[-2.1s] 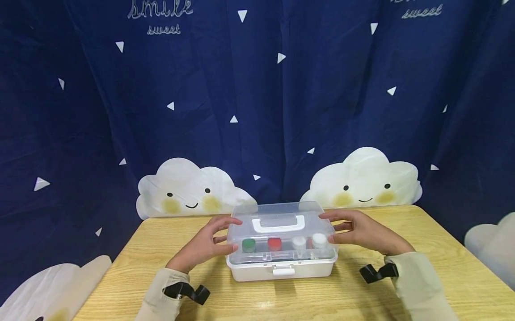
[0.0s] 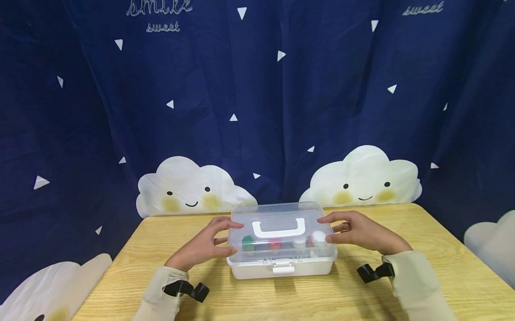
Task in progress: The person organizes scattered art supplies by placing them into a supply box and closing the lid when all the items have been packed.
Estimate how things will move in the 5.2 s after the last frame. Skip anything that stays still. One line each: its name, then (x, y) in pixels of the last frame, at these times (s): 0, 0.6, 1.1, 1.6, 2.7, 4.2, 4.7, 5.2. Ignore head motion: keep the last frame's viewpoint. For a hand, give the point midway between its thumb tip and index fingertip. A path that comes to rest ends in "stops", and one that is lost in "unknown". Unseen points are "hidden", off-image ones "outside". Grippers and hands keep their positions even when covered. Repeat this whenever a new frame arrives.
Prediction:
left hand: (242, 238) (246, 237) (267, 244) (276, 252) (275, 253) unknown
right hand: (325, 230) (323, 229) (303, 244) (291, 247) (288, 250) (286, 245) stops

